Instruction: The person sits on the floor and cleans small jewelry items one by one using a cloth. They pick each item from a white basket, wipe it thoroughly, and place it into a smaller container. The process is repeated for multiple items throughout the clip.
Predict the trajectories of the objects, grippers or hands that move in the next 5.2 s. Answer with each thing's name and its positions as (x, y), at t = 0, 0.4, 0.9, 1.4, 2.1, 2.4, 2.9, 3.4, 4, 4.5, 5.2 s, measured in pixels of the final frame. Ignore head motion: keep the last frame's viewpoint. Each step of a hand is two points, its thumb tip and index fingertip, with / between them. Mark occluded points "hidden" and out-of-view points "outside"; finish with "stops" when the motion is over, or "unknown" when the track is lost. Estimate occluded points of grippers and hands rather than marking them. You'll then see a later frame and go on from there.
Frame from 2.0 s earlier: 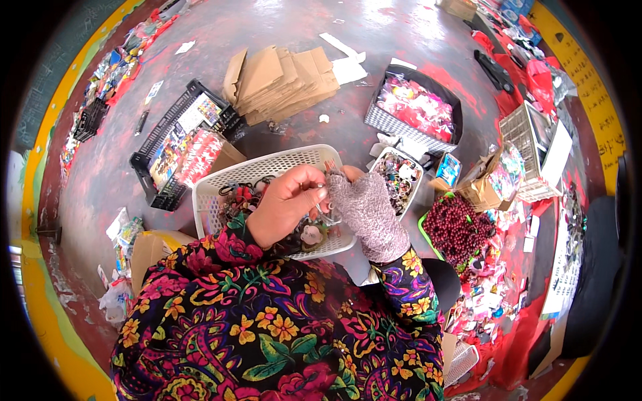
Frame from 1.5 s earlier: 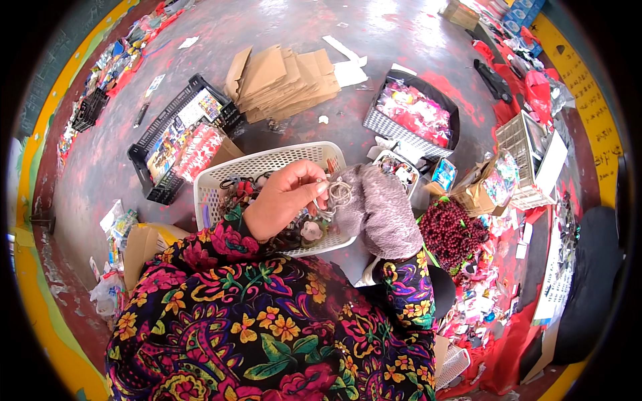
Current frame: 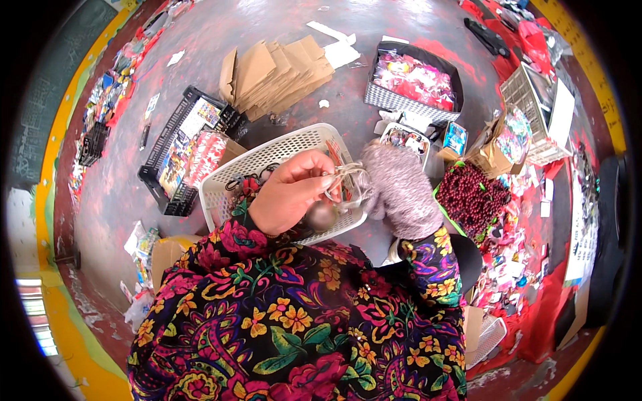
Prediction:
mauve knitted cloth: (398, 190) (405, 186) (389, 195) (400, 183) (381, 210) (404, 193) (405, 218) (450, 181) (468, 197) (447, 191) (438, 196)
white hair tie with flower charm: (347, 182) (326, 182) (341, 190) (338, 170) (332, 183) (334, 196) (349, 205) hidden hidden hidden hidden
left hand: (326, 177)/(330, 176) (301, 171)/(311, 167) (336, 189)/(340, 160) (311, 166)/(317, 155) (338, 196)/(347, 186) (324, 188)/(326, 191) (337, 209)/(341, 201) (309, 190)/(313, 192) (247, 165)/(251, 170) (272, 181)/(272, 176) (284, 172)/(289, 168)
right hand: (363, 174)/(362, 163) (381, 153)/(370, 145) (348, 179)/(344, 172) (376, 154)/(367, 152) (336, 198)/(343, 187) (372, 183)/(374, 161) (363, 221)/(361, 214) (417, 168)/(430, 145) (487, 150)/(467, 133) (416, 187)/(439, 150) (415, 188)/(433, 157)

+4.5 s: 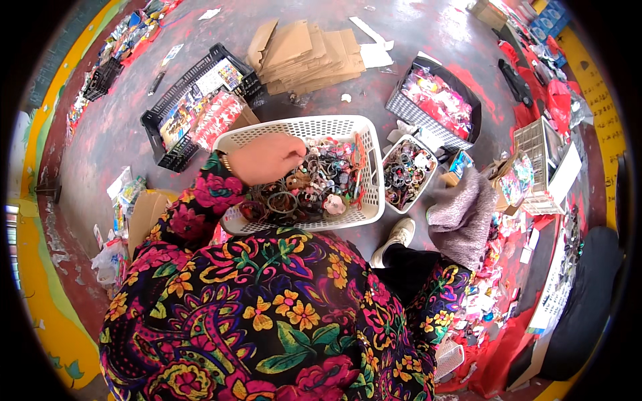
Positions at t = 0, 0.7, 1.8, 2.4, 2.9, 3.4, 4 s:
mauve knitted cloth: (463, 216) (454, 218) (446, 212) (420, 204) (421, 209) (429, 190) (428, 204)
thin gray hair tie with pearls: hidden (304, 146) (331, 154) (373, 158) (390, 170) (389, 170) (387, 180)
left hand: (298, 159)/(297, 154) (313, 154)/(319, 151) (328, 146)/(352, 138) (371, 166)/(391, 138) (392, 191)/(410, 148) (365, 160)/(387, 112) (384, 150)/(394, 154)
right hand: (437, 204)/(466, 177) (436, 204)/(457, 181) (431, 195)/(445, 166) (386, 179)/(385, 154) (394, 182)/(389, 168) (401, 173)/(411, 140) (404, 172)/(395, 160)

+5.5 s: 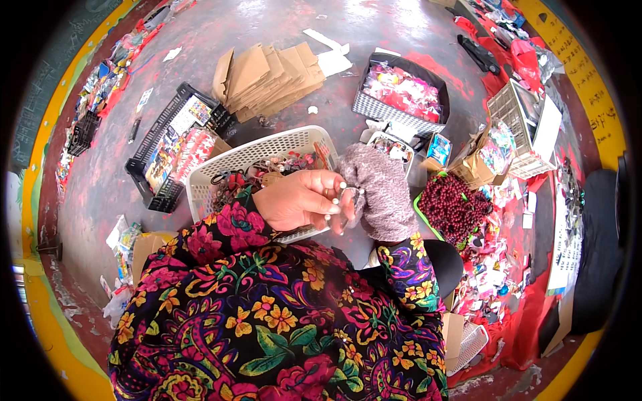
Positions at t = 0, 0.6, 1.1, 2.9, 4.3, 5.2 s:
mauve knitted cloth: (379, 190) (380, 200) (379, 191) (386, 201) (378, 203) (382, 204)
left hand: (338, 207)/(346, 204) (335, 176)/(342, 195) (336, 194)/(339, 206) (339, 189)/(333, 213) (336, 198)/(334, 208) (322, 191)/(329, 201)
right hand: (353, 177)/(345, 162) (346, 181)/(339, 170) (345, 185)/(356, 170) (352, 193)/(346, 198) (339, 191)/(341, 183) (342, 188)/(346, 182)

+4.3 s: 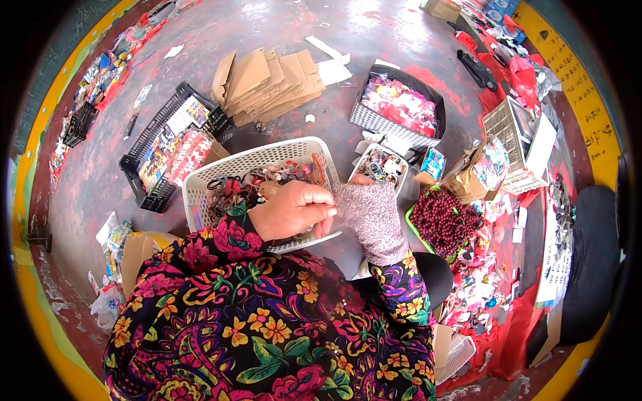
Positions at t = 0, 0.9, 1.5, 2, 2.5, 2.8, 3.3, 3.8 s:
mauve knitted cloth: (372, 219) (376, 219) (382, 204) (381, 214) (373, 220) (374, 221) (377, 211) (376, 223)
thin gray hair tie with pearls: (336, 214) (337, 215) (334, 202) (334, 194) (332, 196) (334, 202) stops
left hand: (332, 213)/(329, 222) (319, 206)/(326, 216) (315, 183)/(323, 201) (320, 185)/(326, 192) (314, 187)/(324, 193) (324, 191)/(331, 204) (314, 198)/(325, 201) (321, 205)/(330, 205)
right hand: (335, 206)/(337, 198) (338, 203)/(342, 197) (374, 173)/(361, 176) (353, 191)/(352, 185) (341, 205)/(335, 186) (338, 198)/(338, 192) (359, 185)/(354, 187) (336, 200)/(342, 192)

